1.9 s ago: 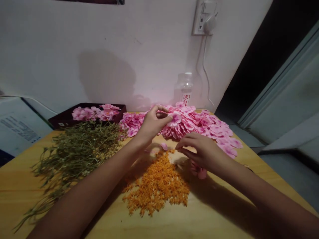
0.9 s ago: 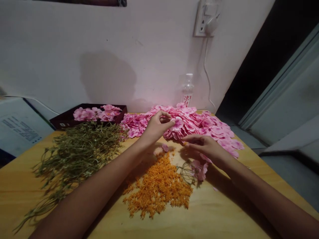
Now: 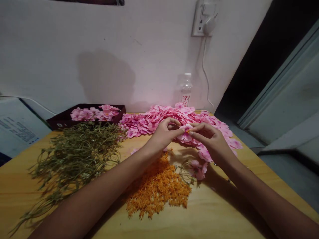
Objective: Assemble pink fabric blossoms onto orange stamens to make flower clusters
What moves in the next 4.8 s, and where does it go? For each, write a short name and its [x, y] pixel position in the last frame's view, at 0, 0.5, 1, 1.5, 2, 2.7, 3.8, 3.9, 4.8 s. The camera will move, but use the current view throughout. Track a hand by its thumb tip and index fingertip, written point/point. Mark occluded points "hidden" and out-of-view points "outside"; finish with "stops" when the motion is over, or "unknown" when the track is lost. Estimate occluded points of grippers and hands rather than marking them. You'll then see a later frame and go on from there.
green sprig with pink blossoms: [195, 171] [195, 171] [195, 171] [195, 171] [195, 171] [198, 174] [186, 147] [186, 147] [184, 146]
pink fabric blossom: [186, 129] [188, 129] [191, 132] [192, 136] [192, 138] [201, 132] [200, 129] [200, 129] [194, 132]
left hand: [186, 130]/[181, 128] [188, 130]/[181, 127] [190, 133]/[182, 130] [190, 137]/[187, 128] [191, 141]/[188, 135] [189, 168]/[188, 171] [193, 131]/[190, 135] [193, 132]/[190, 135] [189, 134]/[186, 137]
right hand: [190, 133]/[192, 133] [190, 135]/[194, 135] [190, 138]/[195, 136] [192, 139]/[199, 130] [192, 141]/[192, 129] [199, 133]/[207, 127] [201, 132]/[210, 128] [201, 132]/[210, 129] [194, 135]/[207, 138]

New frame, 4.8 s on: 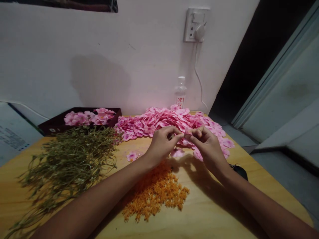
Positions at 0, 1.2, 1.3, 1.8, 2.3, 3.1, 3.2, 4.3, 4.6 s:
green sprig with pink blossoms: [178, 147] [185, 143] [181, 137] [148, 102] [139, 100] hidden hidden hidden [137, 125]
pink fabric blossom: hidden hidden [202, 154] [202, 154] [196, 155] [194, 155] [193, 154] [192, 137] [190, 140]
left hand: [183, 136]/[181, 139] [184, 138]/[184, 137] [179, 132]/[178, 133] [142, 104]/[139, 96] [138, 106]/[135, 96] [133, 118]/[137, 121] [139, 121]/[139, 122] [142, 112]/[144, 113] [142, 116]/[145, 117]
right hand: [187, 136]/[200, 139] [192, 135]/[190, 131] [194, 132]/[191, 127] [199, 145]/[200, 144] [199, 155]/[200, 156] [199, 148]/[197, 148] [194, 151]/[196, 152] [194, 135]/[194, 134] [191, 137]/[192, 137]

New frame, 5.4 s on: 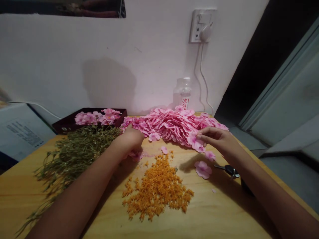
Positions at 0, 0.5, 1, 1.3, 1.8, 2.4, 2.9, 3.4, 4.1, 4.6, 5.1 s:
green sprig with pink blossoms: [134, 153] [146, 140] [162, 150] [157, 142] [164, 151] [167, 149] [171, 147] [172, 148] [172, 149] stops
pink fabric blossom: [195, 139] [190, 149] [179, 148] [193, 133] [183, 145] [188, 141] stops
left hand: [138, 153]/[137, 150] [156, 137]/[154, 140] [173, 143]/[167, 146] [168, 138]/[164, 140] [178, 141]/[172, 143] [186, 141]/[180, 137] [185, 138]/[182, 140] [188, 139]/[185, 139] [186, 140]/[182, 141] stops
right hand: [196, 137]/[198, 137] [191, 143]/[194, 145] [182, 147]/[187, 148] [197, 132]/[203, 134] [186, 142]/[185, 143] [189, 139]/[191, 140] [191, 138]/[195, 139] [191, 140]/[194, 139] [191, 142]/[194, 141] [191, 141]/[195, 141] [189, 142]/[193, 144]

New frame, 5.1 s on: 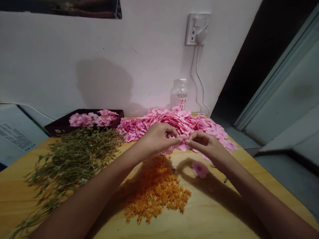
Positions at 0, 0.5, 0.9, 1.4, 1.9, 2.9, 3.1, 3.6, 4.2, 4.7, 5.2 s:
green sprig with pink blossoms: [167, 150] [166, 150] [168, 149] [168, 149] [162, 138] [164, 139] [163, 140] [166, 144] [170, 147] [173, 148] [178, 144]
pink fabric blossom: [183, 142] [184, 140] [184, 140] [185, 139] [174, 125] [176, 128] [177, 129] [179, 133] [183, 133] [184, 137] [191, 136]
orange stamen: hidden hidden hidden hidden hidden [177, 149] [179, 145] [188, 139] [184, 135] hidden hidden
left hand: [182, 139]/[179, 143] [184, 138]/[178, 140] [183, 138]/[178, 142] [185, 139]/[181, 140] [173, 124]/[169, 127] [175, 127]/[171, 129] [175, 128]/[171, 129] [178, 131]/[174, 133] [183, 135]/[180, 136] [184, 137]/[182, 138] [187, 138]/[186, 137]
right hand: [186, 142]/[189, 144] [186, 142]/[188, 145] [188, 139]/[194, 138] [188, 140]/[197, 139] [170, 161]/[167, 163] [176, 151]/[172, 143] [181, 147]/[177, 143] [188, 142]/[191, 138] [187, 139]/[187, 138] [186, 140]/[190, 140] [190, 139]/[199, 134]

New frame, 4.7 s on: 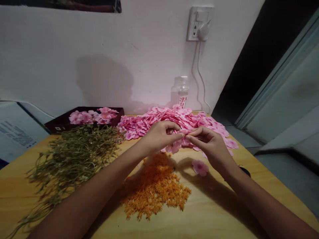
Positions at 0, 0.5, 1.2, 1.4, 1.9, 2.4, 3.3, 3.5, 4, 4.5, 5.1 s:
green sprig with pink blossoms: [173, 146] [179, 143] [182, 141] [185, 147] [183, 155] [185, 150] [187, 149] [188, 148] [186, 148] [185, 147] [179, 138]
pink fabric blossom: [185, 135] [191, 134] [199, 128] [196, 127] [197, 127] [195, 129] [196, 129] [197, 129] [196, 131] [193, 130] hidden
left hand: [185, 135]/[183, 136] [188, 136]/[186, 135] [182, 130]/[188, 129] [184, 130]/[185, 123] [187, 132]/[186, 135] [187, 133]/[187, 135] [188, 132]/[188, 134] [188, 132]/[188, 135] [188, 133]/[188, 136] [187, 134]/[187, 137] [175, 122]/[173, 125]
right hand: [187, 138]/[190, 138] [191, 137]/[200, 132] [196, 133]/[206, 130] [196, 132]/[203, 129] [197, 132]/[207, 128] [195, 133]/[204, 131] [196, 132]/[209, 134] [197, 132]/[210, 134] [196, 134]/[210, 137] [192, 134]/[203, 136] [180, 148]/[178, 136]

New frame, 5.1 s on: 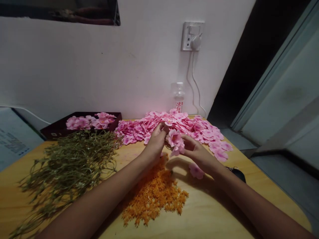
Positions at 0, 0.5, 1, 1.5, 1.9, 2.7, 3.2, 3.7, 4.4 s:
green sprig with pink blossoms: [175, 141] [178, 137] [181, 132] [172, 135] [175, 131] [173, 134] [173, 135] [184, 134] [191, 147]
left hand: [172, 126]/[169, 129] [173, 130]/[172, 134] [182, 142]/[177, 132] [187, 143]/[185, 139] [183, 139]/[183, 136] [185, 138]/[186, 135] [186, 144]/[186, 137] [178, 134]/[173, 134] [185, 144]/[189, 141]
right hand: [177, 152]/[174, 140] [177, 148]/[177, 147] [190, 137]/[188, 138] [192, 136]/[190, 138] [193, 135]/[192, 138] [184, 141]/[184, 136] [187, 139]/[185, 137] [192, 135]/[195, 134] [188, 143]/[188, 140]

